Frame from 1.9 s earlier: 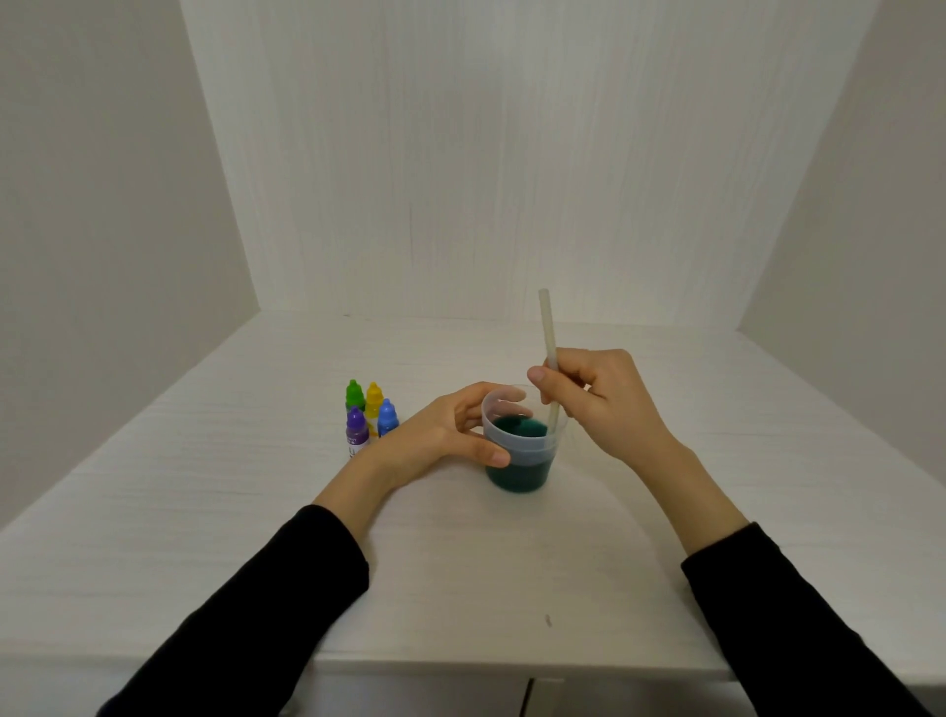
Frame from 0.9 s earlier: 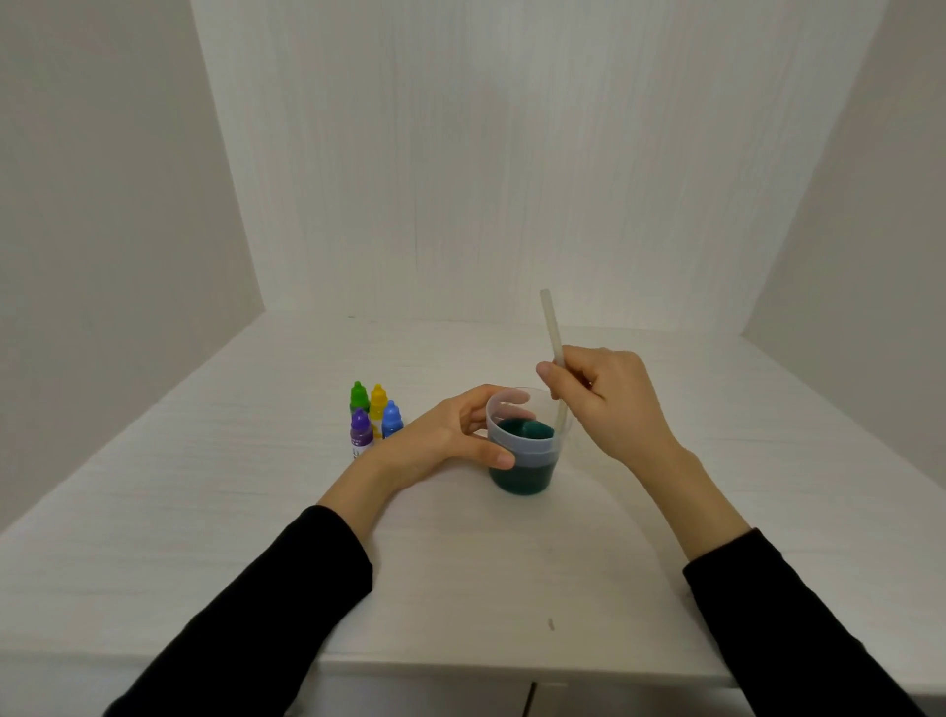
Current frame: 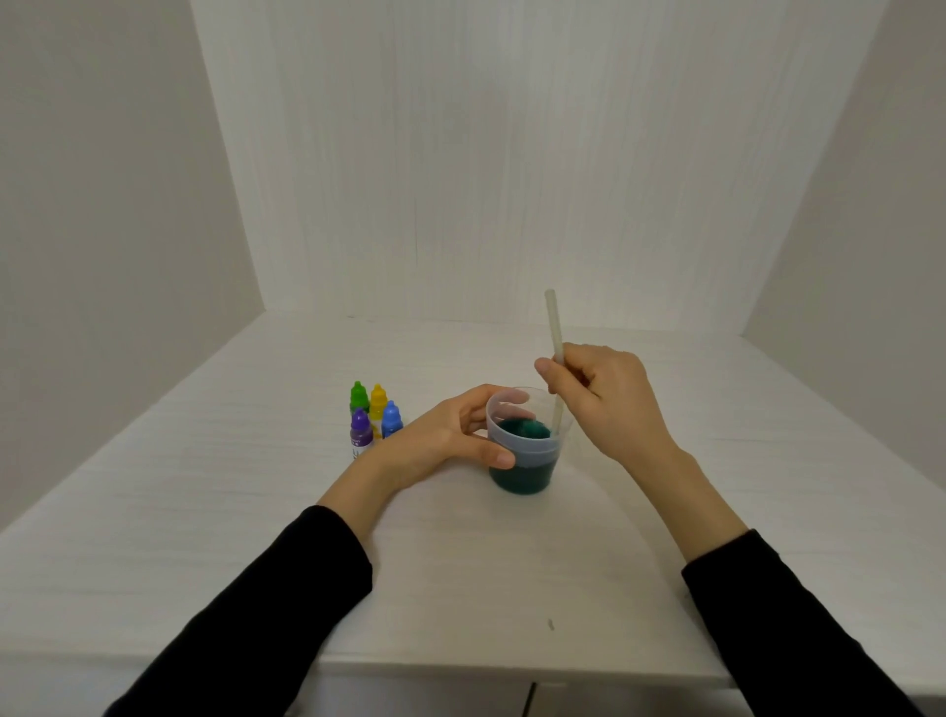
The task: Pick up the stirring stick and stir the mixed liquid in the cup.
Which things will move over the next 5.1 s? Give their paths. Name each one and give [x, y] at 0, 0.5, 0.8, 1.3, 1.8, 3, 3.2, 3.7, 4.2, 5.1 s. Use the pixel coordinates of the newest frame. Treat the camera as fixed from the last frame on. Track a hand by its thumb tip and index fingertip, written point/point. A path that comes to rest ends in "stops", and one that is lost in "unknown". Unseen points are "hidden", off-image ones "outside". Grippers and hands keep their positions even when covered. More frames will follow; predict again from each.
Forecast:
translucent plastic stirring stick: [559, 370] [528, 379] [556, 372] [538, 375] [559, 369] [561, 367] [541, 373] [544, 376] [544, 379] [561, 370]
right hand: [537, 356]/[551, 387] [513, 371]/[507, 377] [538, 354]/[547, 379] [511, 371]/[511, 390] [541, 350]/[547, 375] [539, 356]/[547, 391] [515, 367]/[519, 393] [530, 357]/[529, 370] [514, 371]/[515, 401] [535, 360]/[543, 395]

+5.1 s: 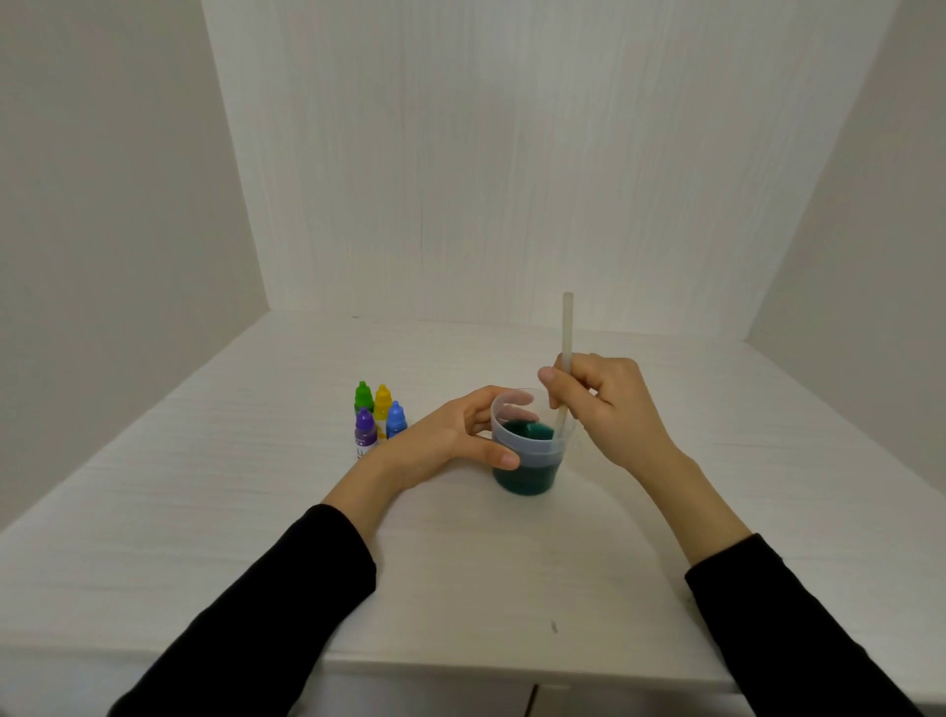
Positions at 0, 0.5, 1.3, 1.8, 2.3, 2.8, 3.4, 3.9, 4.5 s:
translucent plastic stirring stick: [566, 373] [534, 381] [549, 377] [546, 380] [562, 371] [535, 376] [553, 373] [557, 371] [562, 365]
right hand: [541, 362]/[548, 397] [521, 368]/[515, 377] [521, 371]/[525, 402] [535, 358]/[532, 371] [536, 363]/[544, 400] [516, 370]/[509, 375] [532, 368]/[534, 375] [531, 396]/[532, 394] [558, 347]/[542, 369]

